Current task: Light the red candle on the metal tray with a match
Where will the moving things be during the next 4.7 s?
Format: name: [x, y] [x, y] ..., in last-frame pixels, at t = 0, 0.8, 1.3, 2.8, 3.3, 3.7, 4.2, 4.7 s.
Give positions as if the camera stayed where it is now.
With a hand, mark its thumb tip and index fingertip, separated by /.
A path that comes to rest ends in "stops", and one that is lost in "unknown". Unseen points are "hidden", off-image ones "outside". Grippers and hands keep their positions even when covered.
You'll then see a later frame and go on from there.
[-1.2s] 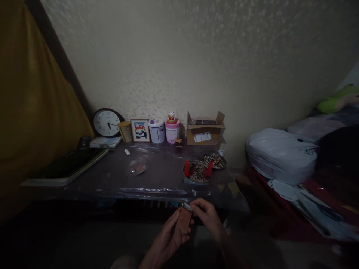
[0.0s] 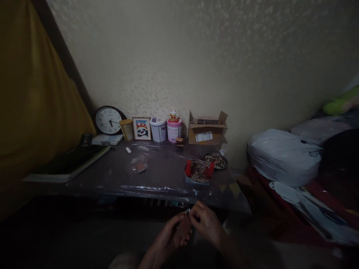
reddish-brown matchbox: [185, 225] [177, 219] [175, 220] [180, 207] [181, 203] stops
wooden match: hidden [189, 205] [188, 208] [190, 200] [189, 200] [188, 200] [187, 200] [194, 192]
left hand: [183, 215]/[190, 215] [175, 208]/[182, 200] [175, 210]/[181, 206] [175, 205]/[179, 199] [178, 203]/[178, 199] [176, 205]/[178, 200] [177, 204]/[178, 201] [175, 202]/[176, 200]
right hand: [194, 216]/[192, 221] [191, 208]/[192, 208] [189, 209]/[188, 207] [194, 197]/[192, 196] [191, 200]/[188, 201] [191, 203]/[188, 202] [193, 202]/[189, 201] [198, 196]/[193, 196]

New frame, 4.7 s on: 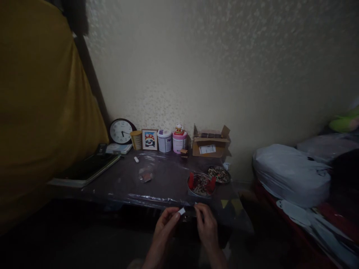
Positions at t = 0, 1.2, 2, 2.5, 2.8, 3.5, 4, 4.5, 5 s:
reddish-brown matchbox: [182, 214] [179, 214] [177, 215] [166, 221] [166, 222] stops
wooden match: [195, 205] [194, 204] [196, 204] [202, 198] [201, 197] [199, 187] [197, 176] [196, 173] [196, 173]
left hand: [177, 213]/[178, 211] [176, 214]/[178, 213] [172, 215]/[174, 213] [164, 220]/[166, 219] stops
right hand: [198, 208]/[194, 208] [199, 208]/[197, 208] [203, 205]/[200, 206] [207, 203]/[204, 204] [206, 200]/[204, 200] [203, 188]/[203, 189] [201, 180]/[201, 180] [199, 176]/[199, 177] [198, 176]/[198, 177]

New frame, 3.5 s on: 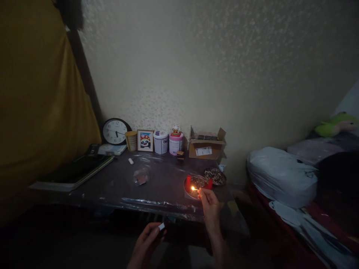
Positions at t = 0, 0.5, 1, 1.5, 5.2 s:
wooden match: [196, 190] [194, 179] [193, 176] [193, 176] [214, 175]
left hand: [159, 228]/[162, 228] [159, 227]/[162, 227] [159, 227]/[162, 227] [157, 226]/[161, 226] [168, 240]/[170, 231]
right hand: [200, 192]/[200, 192] [199, 183]/[199, 183] [196, 179]/[196, 179] [195, 179]/[195, 179] [167, 242]/[166, 237]

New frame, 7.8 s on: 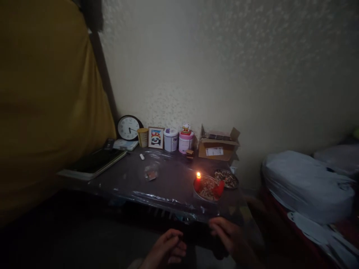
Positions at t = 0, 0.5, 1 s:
clear plastic bag with brown contents: [151, 173] [151, 172] [151, 180]
right hand: [214, 225]/[211, 227] [152, 177]/[157, 172] [156, 176]/[155, 176]

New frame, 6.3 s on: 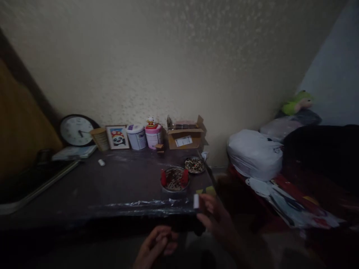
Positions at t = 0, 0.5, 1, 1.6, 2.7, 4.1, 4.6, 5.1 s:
reddish-brown matchbox: [198, 203] [145, 219] [148, 222] [148, 221] [151, 233] [153, 242] [152, 244] [154, 246]
right hand: [201, 212]/[201, 197] [151, 231]/[147, 216] [157, 230]/[150, 224] [158, 231]/[151, 226] [160, 223]/[154, 226] [166, 229]/[165, 234] [167, 230]/[164, 234] [169, 235]/[165, 236]

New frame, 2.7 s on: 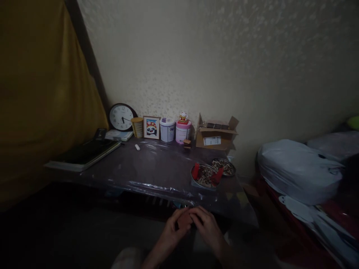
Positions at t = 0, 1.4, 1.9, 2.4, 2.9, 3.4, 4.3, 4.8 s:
reddish-brown matchbox: [184, 220] [186, 229] [186, 230] [187, 232] [188, 239] [188, 232] [184, 217] [186, 211]
wooden match: hidden hidden hidden hidden [196, 232] [199, 223] [200, 205] [203, 198]
left hand: [190, 224]/[190, 209] [187, 225]/[190, 219] [186, 228]/[190, 220] [187, 228]/[190, 223] [185, 239]/[191, 231] [188, 239]/[190, 230] [187, 224]/[186, 212] [184, 212]/[186, 203]
right hand: [192, 214]/[187, 215] [198, 221]/[196, 225] [199, 223]/[196, 225] [199, 227]/[196, 227] [198, 235]/[198, 235] [202, 222]/[205, 223] [200, 207]/[197, 206] [202, 199]/[202, 200]

